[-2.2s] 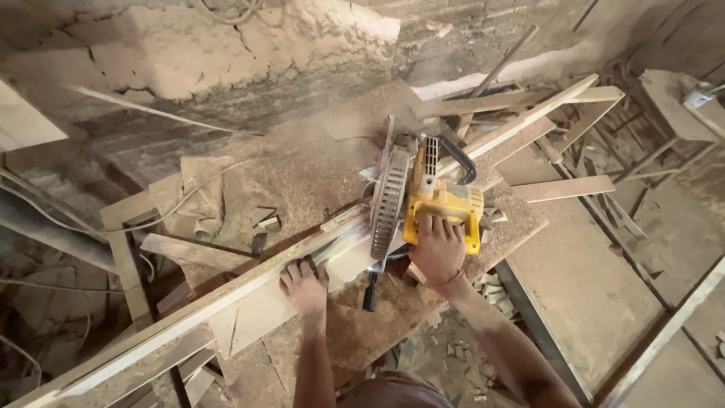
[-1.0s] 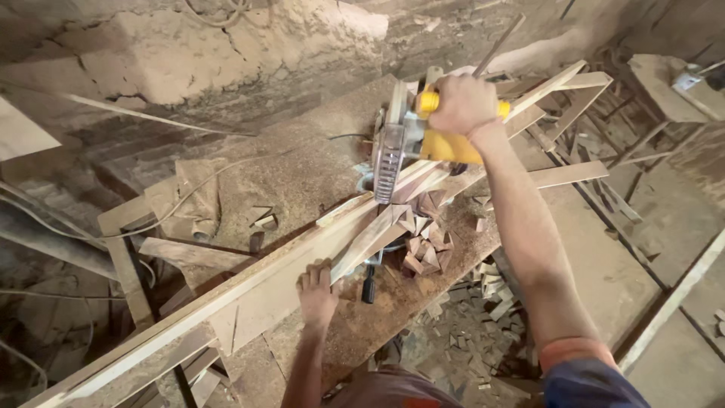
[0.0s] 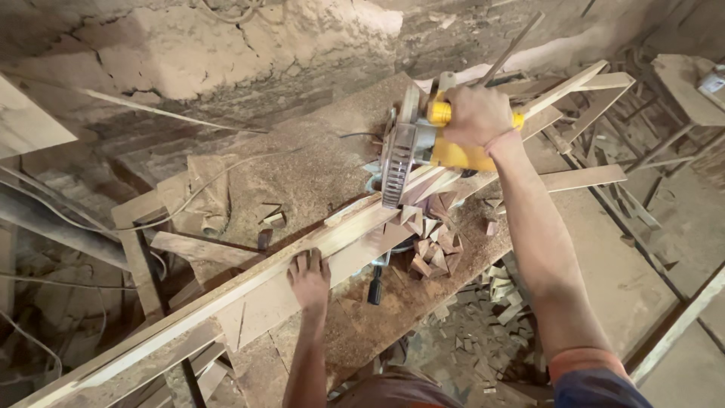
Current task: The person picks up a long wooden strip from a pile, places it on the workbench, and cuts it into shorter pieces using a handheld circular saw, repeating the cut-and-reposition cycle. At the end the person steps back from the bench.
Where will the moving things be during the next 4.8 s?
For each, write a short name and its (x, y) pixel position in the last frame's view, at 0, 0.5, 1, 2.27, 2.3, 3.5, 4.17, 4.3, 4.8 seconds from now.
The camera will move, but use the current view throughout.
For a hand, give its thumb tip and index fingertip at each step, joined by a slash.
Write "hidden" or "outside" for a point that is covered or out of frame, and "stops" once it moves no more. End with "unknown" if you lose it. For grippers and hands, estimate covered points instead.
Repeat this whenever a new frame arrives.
yellow miter saw: (433, 141) (429, 146) (430, 147) (432, 148) (432, 149) (426, 185) (423, 189) (423, 190) (426, 154)
short wooden strips: (349, 230) (352, 229) (367, 243) (355, 230) (355, 231) (348, 231) (348, 233) (348, 233) (360, 237)
left hand: (325, 257)/(317, 248) (326, 258)/(321, 249) (357, 276)/(335, 259) (335, 252)/(324, 247) (334, 252)/(324, 248) (334, 252)/(324, 248) (335, 252)/(325, 248) (335, 252)/(324, 248) (355, 259)/(334, 241)
right hand: (450, 128)/(451, 111) (452, 135)/(446, 114) (445, 138)/(447, 115) (443, 140)/(452, 124) (440, 141)/(452, 125) (429, 226)/(431, 207) (419, 233)/(424, 215) (420, 236)/(424, 217) (434, 152)/(445, 134)

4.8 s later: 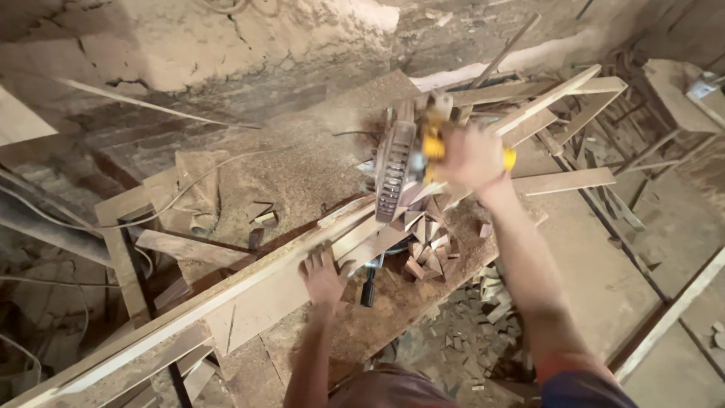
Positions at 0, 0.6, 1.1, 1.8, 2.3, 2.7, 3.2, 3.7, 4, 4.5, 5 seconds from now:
yellow miter saw: (424, 156) (430, 139) (431, 138) (429, 141) (423, 169) (420, 187) (418, 191) (419, 182) (428, 144) (431, 134) (432, 136)
short wooden strips: (353, 238) (354, 235) (347, 235) (358, 229) (352, 229) (351, 230) (348, 233) (348, 232) (374, 237) (351, 235) (351, 232)
left hand: (349, 260)/(327, 242) (334, 260)/(326, 255) (322, 260)/(309, 252) (338, 244)/(329, 244) (337, 243)/(328, 244) (340, 246)/(330, 242) (339, 245)/(330, 241) (340, 244)/(328, 240) (360, 261)/(349, 244) (317, 239)/(307, 242) (322, 244)/(306, 246)
right hand: (432, 156)/(443, 137) (451, 119)/(449, 103) (444, 118)/(449, 101) (451, 123)/(454, 106) (435, 168)/(437, 148) (426, 228)/(426, 210) (419, 234)/(422, 220) (427, 218)/(425, 205) (432, 134)/(453, 120) (453, 112)/(454, 98) (447, 114)/(449, 97)

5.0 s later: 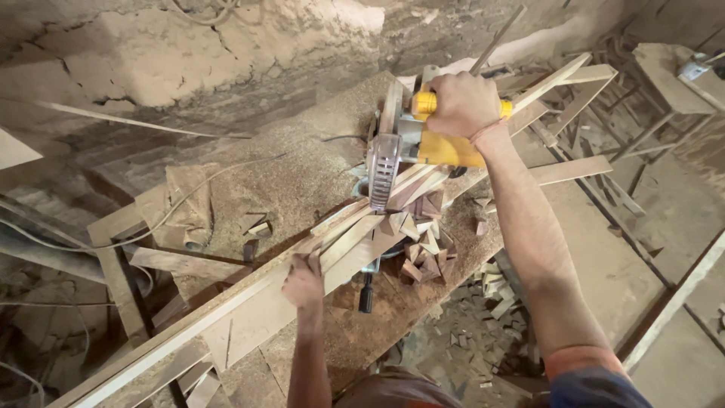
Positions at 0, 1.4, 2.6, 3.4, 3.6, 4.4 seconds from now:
yellow miter saw: (418, 138) (413, 182) (415, 157) (420, 135) (425, 136) (386, 128)
short wooden strips: (346, 238) (347, 233) (354, 241) (342, 262) (329, 298) (419, 359)
left hand: (317, 252)/(301, 255) (338, 250)/(329, 241) (344, 261)/(335, 245) (323, 271)/(326, 281) (319, 320)/(320, 317) (401, 383)/(398, 370)
right hand: (432, 116)/(433, 98) (423, 209)/(421, 189) (421, 158)/(436, 147) (431, 118)/(436, 95) (434, 128)/(444, 95) (452, 379)/(445, 372)

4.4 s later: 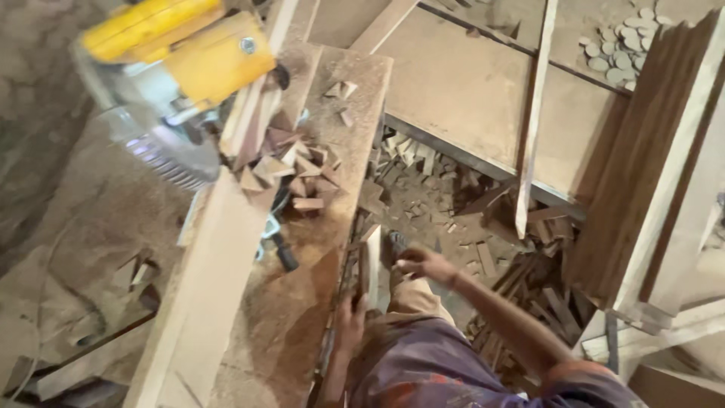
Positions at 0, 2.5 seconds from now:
left hand: (365, 296)/(360, 287) (463, 371)/(451, 370)

